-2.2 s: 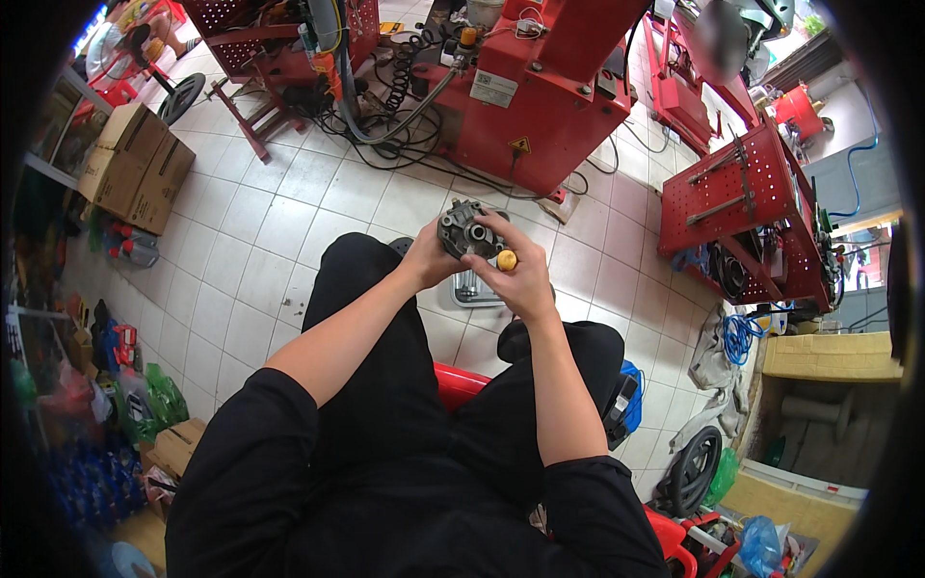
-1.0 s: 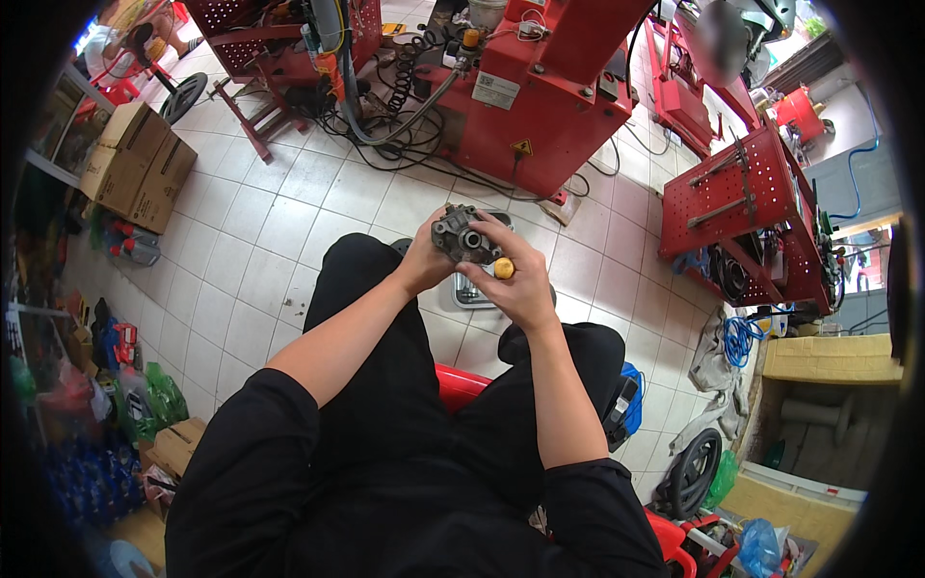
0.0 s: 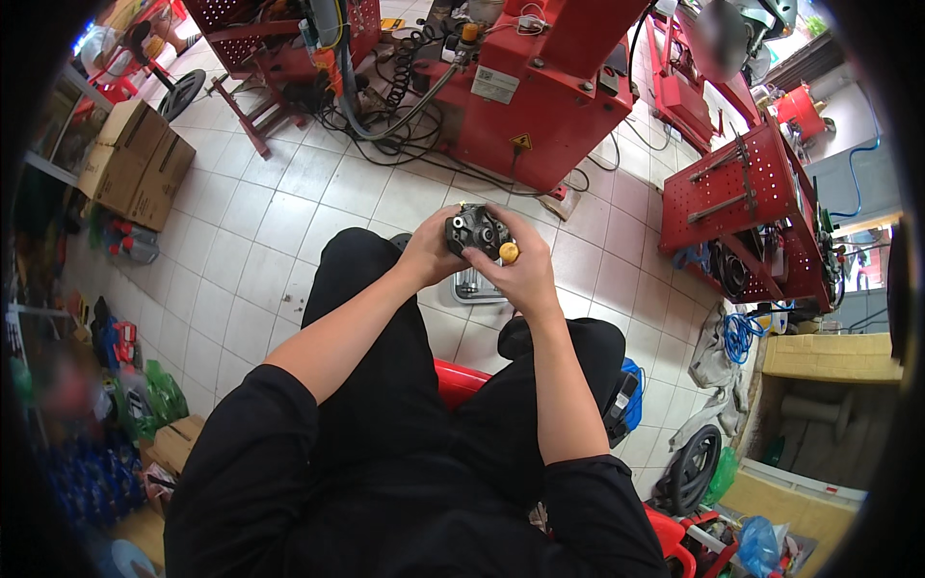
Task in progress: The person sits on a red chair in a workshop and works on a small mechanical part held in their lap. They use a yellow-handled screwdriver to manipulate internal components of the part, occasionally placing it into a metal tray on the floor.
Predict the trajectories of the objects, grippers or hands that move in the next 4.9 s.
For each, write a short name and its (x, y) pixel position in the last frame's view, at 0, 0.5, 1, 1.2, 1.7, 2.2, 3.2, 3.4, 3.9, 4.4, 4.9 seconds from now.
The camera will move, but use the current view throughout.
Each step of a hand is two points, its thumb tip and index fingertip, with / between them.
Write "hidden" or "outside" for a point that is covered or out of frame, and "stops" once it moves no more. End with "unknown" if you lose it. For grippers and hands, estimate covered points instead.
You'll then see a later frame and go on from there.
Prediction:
grey metal starter motor: (473, 233) (472, 235) (471, 234) (470, 232) (467, 221) (458, 217) (461, 216) (460, 215) (461, 215) (458, 213) (449, 210)
long yellow-handled screwdriver: (507, 253) (505, 249) (502, 248) (501, 248) (550, 231) (540, 243) (513, 278) (513, 278) (514, 277) (517, 273) (550, 241)
left hand: (479, 259)/(476, 221) (467, 258)/(464, 215) (467, 256)/(463, 211) (468, 256)/(463, 211) (474, 249)/(464, 221) (475, 239)/(464, 226) (480, 240)/(469, 227) (479, 241)/(468, 228) (479, 241)/(464, 226) (477, 236)/(465, 222) (469, 227)/(461, 223)
right hand: (470, 253)/(490, 211) (474, 254)/(491, 220) (469, 252)/(490, 218) (468, 252)/(489, 217) (520, 221)/(527, 203) (545, 214)/(540, 213) (514, 271)/(525, 276) (514, 272)/(526, 274) (517, 269)/(528, 272) (521, 264)/(535, 267) (558, 229)/(574, 241)

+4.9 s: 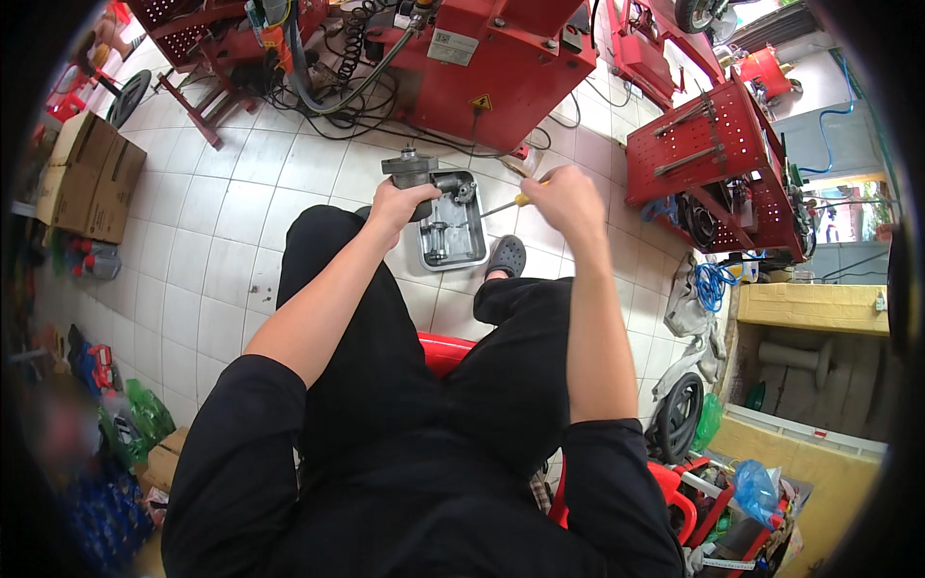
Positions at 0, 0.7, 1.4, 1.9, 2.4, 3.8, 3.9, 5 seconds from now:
grey metal starter motor: (413, 176) (393, 171) (382, 167) (365, 159) (379, 162) (381, 164) (380, 162) (364, 170)
long yellow-handled screwdriver: (522, 199) (598, 148) (560, 222) (538, 218) (552, 223) (541, 235) (541, 234) hidden
left hand: (436, 192)/(426, 188) (405, 166)/(408, 158) (402, 164)/(399, 162) (385, 154)/(381, 149) (400, 162)/(394, 153) (410, 170)/(405, 152) (404, 165)/(399, 150) (326, 147)/(369, 152)
right hand: (530, 187)/(546, 197) (672, 131)/(656, 138) (583, 242)/(587, 226) (483, 191)/(493, 197) (491, 197)/(502, 205) (495, 202)/(504, 211) (500, 198)/(508, 207) unknown

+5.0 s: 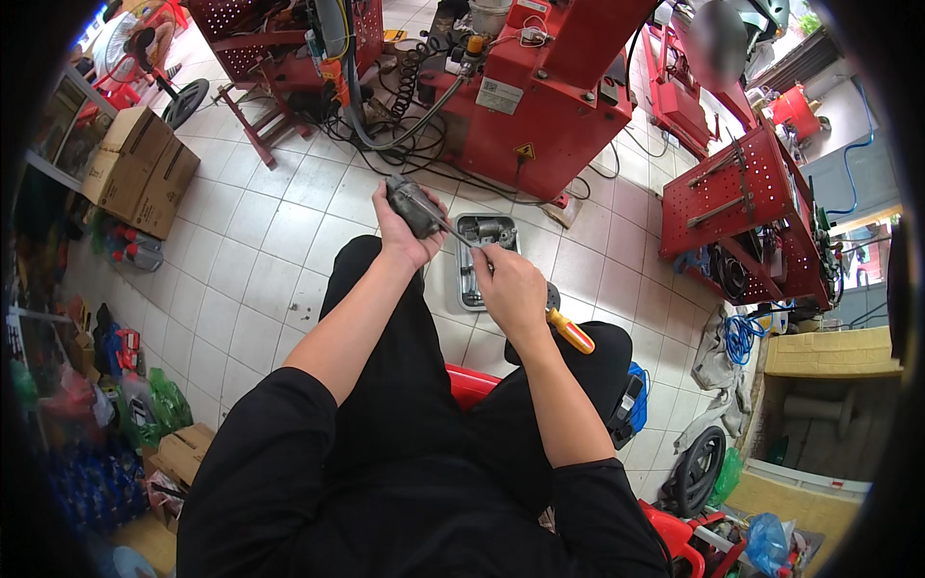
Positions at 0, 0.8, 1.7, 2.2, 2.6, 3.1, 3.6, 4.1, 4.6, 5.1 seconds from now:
long yellow-handled screwdriver: hidden (515, 290) (509, 293) (507, 294) (505, 292) (506, 282) (501, 284) (501, 290) (491, 281) (484, 286)
left hand: (381, 183)/(421, 191) (386, 182)/(425, 194) (388, 182)/(423, 193) (389, 181)/(423, 193) (397, 181)/(426, 196) (387, 180)/(420, 194) (392, 180)/(420, 195) (399, 181)/(423, 198) stops

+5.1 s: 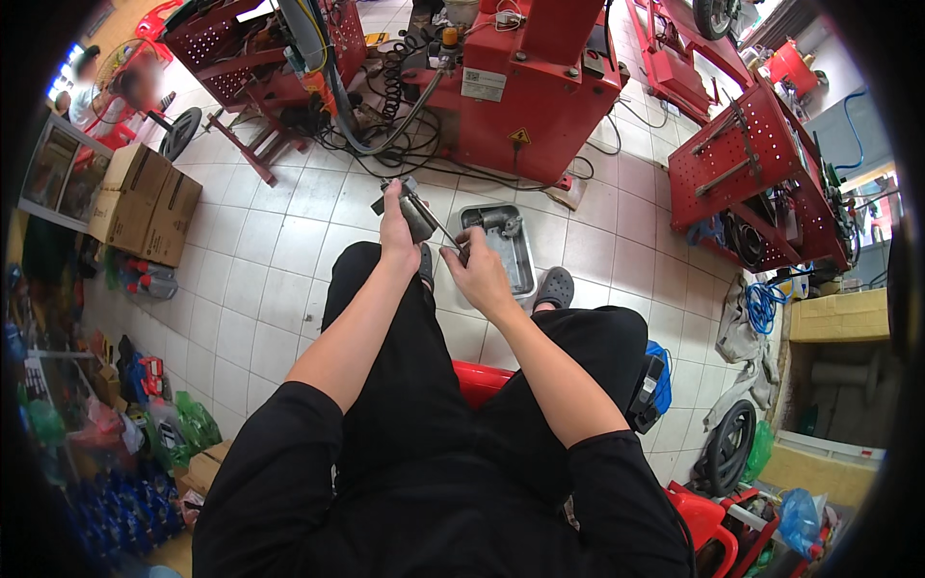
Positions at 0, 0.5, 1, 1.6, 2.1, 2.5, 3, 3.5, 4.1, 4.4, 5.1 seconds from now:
grey metal starter motor: (412, 212) (413, 212) (417, 214) (421, 214) (426, 216) (428, 216) (429, 217) (432, 215) (429, 212) (441, 224) (425, 220)
long yellow-handled screwdriver: (484, 279) (482, 280) (481, 280) (478, 282) (477, 284) (473, 284) (473, 286) (474, 288) (469, 295) (462, 313) (490, 286)
left hand: (390, 182)/(409, 196) (394, 183)/(410, 195) (400, 183)/(418, 195) (406, 184)/(421, 198) (414, 186)/(429, 201) (416, 185)/(430, 200) (418, 187)/(432, 201) (423, 186)/(437, 203) (422, 182)/(437, 202) (454, 199)/(448, 220) (405, 184)/(428, 203)
right hand: (454, 245)/(463, 245) (453, 244)/(460, 247) (455, 243)/(462, 247) (451, 248)/(460, 248) (452, 245)/(459, 249) (451, 246)/(457, 250) (455, 242)/(457, 248) (453, 241)/(462, 244) (446, 240)/(455, 246) (446, 266)/(455, 273) (470, 248)/(475, 249)

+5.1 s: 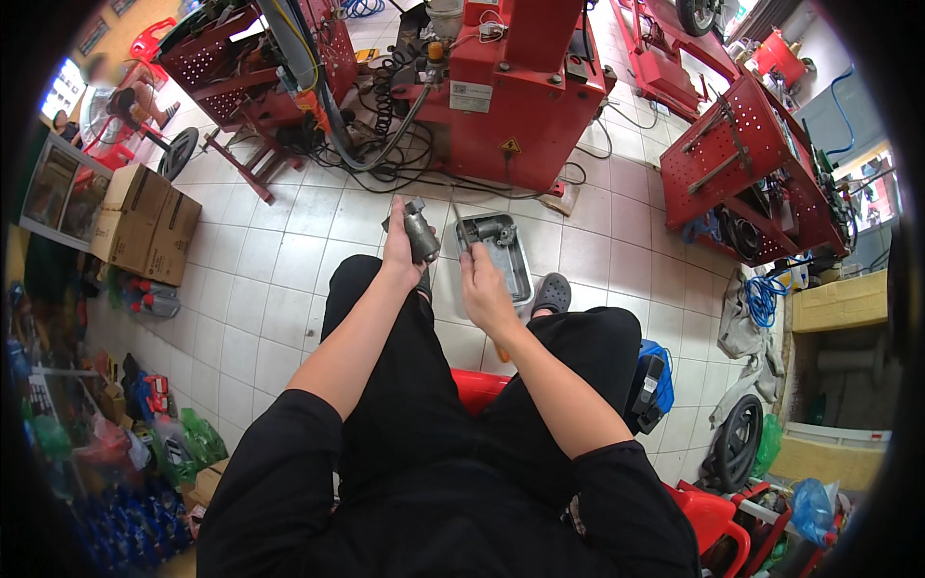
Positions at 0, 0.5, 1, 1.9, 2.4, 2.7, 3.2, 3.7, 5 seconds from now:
long yellow-handled screwdriver: (483, 293) (491, 284) (492, 282) (484, 284) (551, 252) (514, 254) (517, 294) (530, 309) hidden
left hand: (396, 198)/(420, 216) (373, 203)/(407, 217) (378, 200)/(407, 216) (377, 197)/(409, 212) (369, 198)/(408, 213) (375, 197)/(412, 215) (400, 198)/(432, 218) stops
right hand: (461, 257)/(467, 258) (451, 257)/(457, 255) (452, 256)/(460, 257) (449, 255)/(451, 264) (519, 216)/(521, 216) (494, 246)/(497, 245) (504, 288)/(507, 291) (538, 306)/(539, 301) (537, 300)/(538, 298)

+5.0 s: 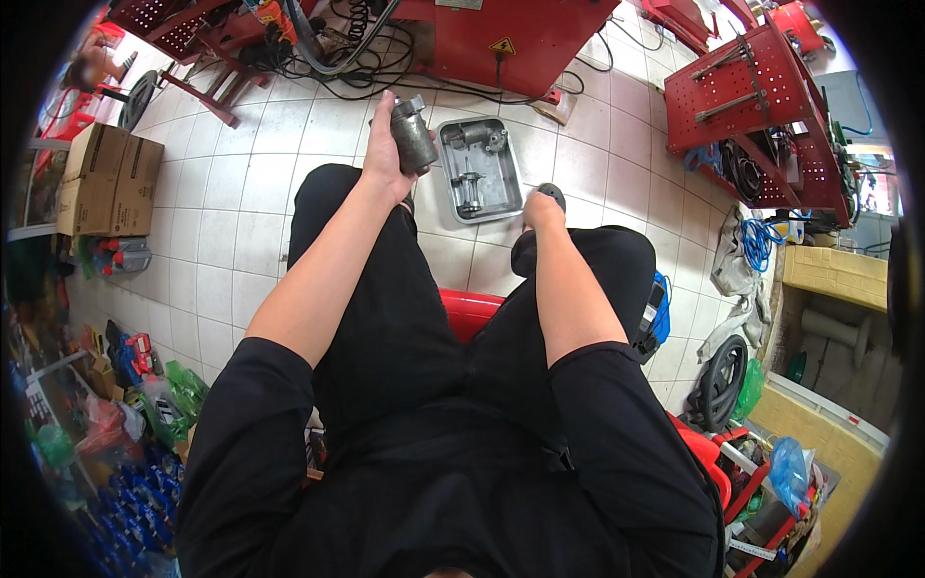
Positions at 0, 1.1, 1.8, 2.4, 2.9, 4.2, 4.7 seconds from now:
grey metal starter motor: (412, 134) (409, 136) (411, 135) (410, 135) (398, 133) (363, 122) (368, 122)
long yellow-handled screwdriver: hidden hidden (517, 206) (521, 159) (533, 118) (545, 124) (547, 124)
left hand: (383, 94)/(420, 119) (383, 93)/(420, 119) (383, 93)/(419, 117) (381, 92)/(416, 116) (367, 98)/(396, 115) (319, 112)/(370, 94) (324, 107)/(375, 93)
right hand: (531, 211)/(532, 209) (528, 212)/(530, 208) (530, 204)/(530, 200) (530, 164)/(539, 162) (553, 124)/(554, 126) (616, 149)/(600, 138) (617, 150)/(603, 137)

